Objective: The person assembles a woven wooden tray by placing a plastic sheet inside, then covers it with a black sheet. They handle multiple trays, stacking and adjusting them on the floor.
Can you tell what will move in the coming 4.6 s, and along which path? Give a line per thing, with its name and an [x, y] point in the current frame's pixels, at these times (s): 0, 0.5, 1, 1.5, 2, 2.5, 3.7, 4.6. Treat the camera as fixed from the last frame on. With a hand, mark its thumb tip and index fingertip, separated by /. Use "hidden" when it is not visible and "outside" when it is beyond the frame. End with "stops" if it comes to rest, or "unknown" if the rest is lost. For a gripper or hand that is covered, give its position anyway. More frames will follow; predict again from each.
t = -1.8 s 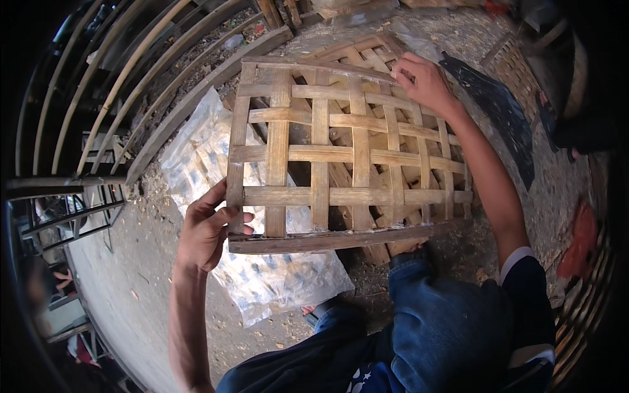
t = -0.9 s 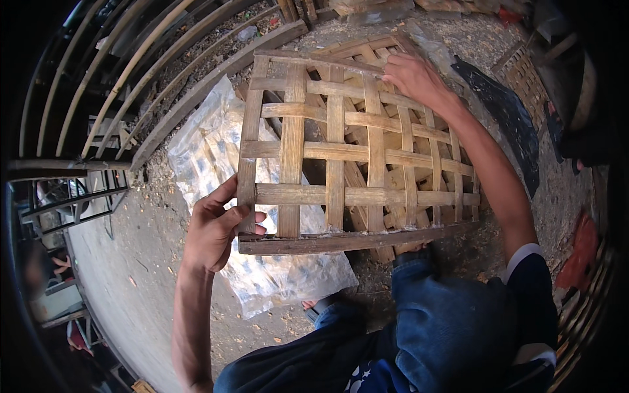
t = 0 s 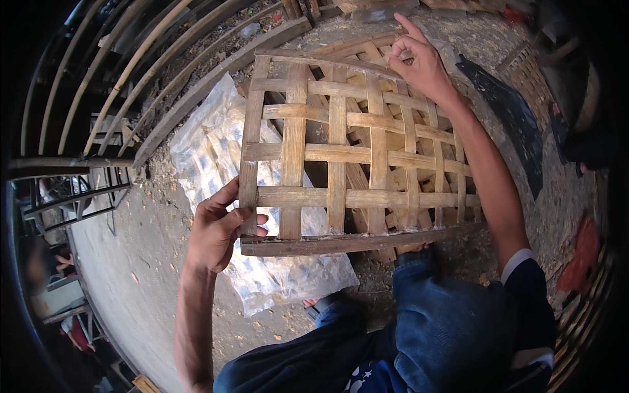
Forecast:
woven bamboo tray: [375, 153] [376, 153] [364, 153] [362, 157] [366, 155] [368, 155] stops
right hand: [387, 55]/[391, 44] [445, 81]/[447, 68] [399, 84]/[399, 70] [420, 71]/[418, 66] [410, 83]/[414, 85] [479, 62]/[475, 64] [457, 79]/[459, 70] [441, 93]/[443, 87]

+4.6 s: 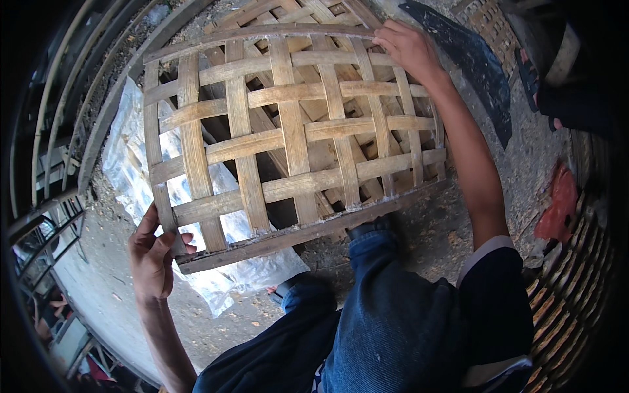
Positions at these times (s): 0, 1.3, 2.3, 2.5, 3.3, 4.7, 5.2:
right hand: [376, 40]/[377, 33] [399, 15]/[402, 16] [407, 29]/[412, 22] [413, 40]/[418, 34] [335, 116]/[331, 66] [320, 13]/[319, 7] [334, 19]/outside

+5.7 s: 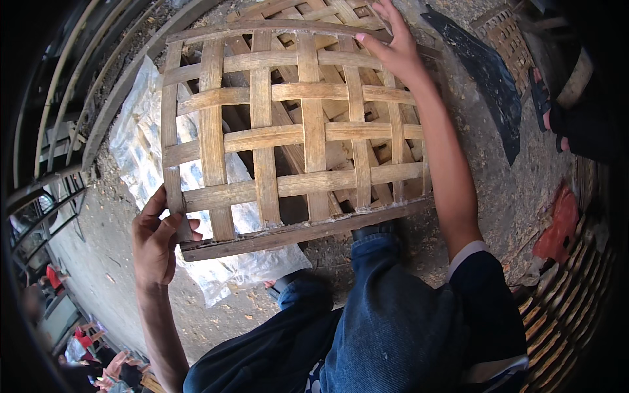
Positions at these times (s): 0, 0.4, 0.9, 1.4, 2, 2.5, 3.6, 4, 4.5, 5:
woven bamboo tray: [313, 128] [307, 129] [308, 127] [307, 128] [305, 129] [302, 130] [301, 131] [299, 130] [311, 123] [258, 104]
left hand: [177, 215]/[175, 182] [173, 217]/[172, 184] [174, 217]/[172, 184] [174, 217]/[171, 184] [174, 216]/[172, 184] [175, 214]/[173, 184] [178, 217]/[176, 188] [178, 213]/[175, 186] [170, 211]/[168, 184] [128, 218]/[122, 193]
right hand: [360, 38]/outside [362, 42]/[374, 3] [352, 38]/[350, 29] [380, 32]/[387, 25] [353, 36]/[348, 31] [344, 39]/[340, 29] [436, 70]/[436, 65] [455, 99]/[455, 92] [457, 103]/[450, 97] [391, 94]/[395, 67]

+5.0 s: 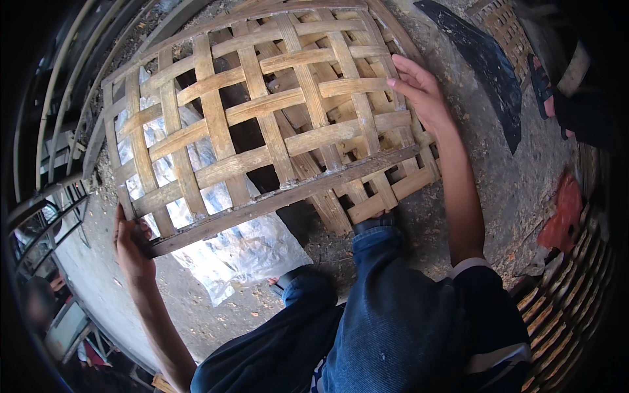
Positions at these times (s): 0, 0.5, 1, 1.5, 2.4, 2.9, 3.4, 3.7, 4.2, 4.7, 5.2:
woven bamboo tray: [251, 102] [244, 103] [250, 103] [266, 101] stops
left hand: [130, 221]/[124, 197] [125, 221]/[119, 197] [129, 219]/[122, 194] [134, 217]/[128, 191] [142, 208]/[136, 185] [141, 209]/[135, 183] [141, 202]/[137, 181] [141, 206]/[136, 183] [136, 206]/[131, 181] [135, 209]/[130, 183] [140, 209]/[134, 182]
right hand: [387, 84]/[390, 56] [398, 112]/[394, 61] [405, 111]/[400, 63] [428, 119]/[427, 65] [319, 191]/[315, 181] [348, 172]/[325, 180] [340, 177]/[345, 176] [459, 88]/[460, 75] [392, 110]/[394, 94] [293, 201]/[281, 186] [306, 204]/[296, 199]

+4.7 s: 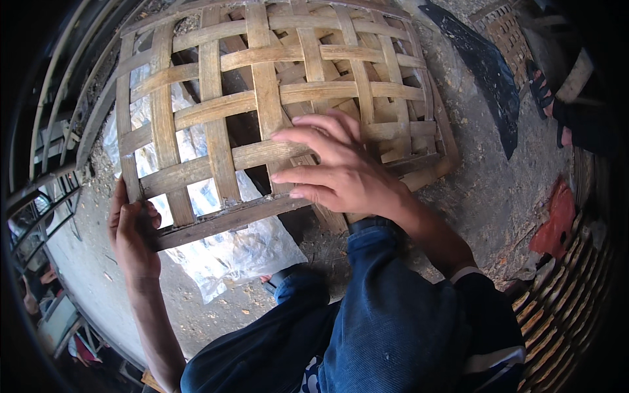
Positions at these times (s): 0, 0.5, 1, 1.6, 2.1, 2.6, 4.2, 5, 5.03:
left hand: [129, 201]/[125, 174] [135, 202]/[129, 173] [136, 199]/[134, 172] [128, 198]/[127, 170] [138, 202]/[135, 175] [142, 204]/[141, 174] [139, 198]/[136, 172] stops
right hand: [294, 199]/[282, 183] [306, 202]/[297, 196] [321, 196]/[307, 190] [292, 192]/[257, 210] [296, 193]/[281, 197] [305, 199]/[296, 196] [332, 181]/[328, 180] [299, 190]/[299, 187] [299, 187]/[300, 184]

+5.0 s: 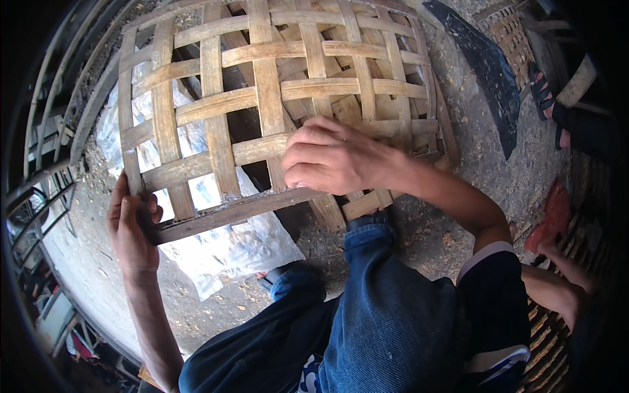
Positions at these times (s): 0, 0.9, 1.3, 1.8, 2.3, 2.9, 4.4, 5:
woven bamboo tray: [269, 92] [269, 90] [271, 91] [270, 90] [270, 89] [269, 91] [104, 1] [73, 241]
left hand: [132, 192]/[129, 167] [131, 189]/[133, 164] [135, 194]/[133, 167] [132, 192]/[129, 165] [134, 193]/[130, 166] [137, 193]/[136, 164] [59, 133]/[67, 117] [33, 250]/[46, 193]
right hand: [297, 181]/[297, 177] [296, 176]/[296, 174] [494, 75]/[495, 72] [492, 82]/[494, 81] [440, 55]/[443, 48] [422, 58]/[427, 52] unknown

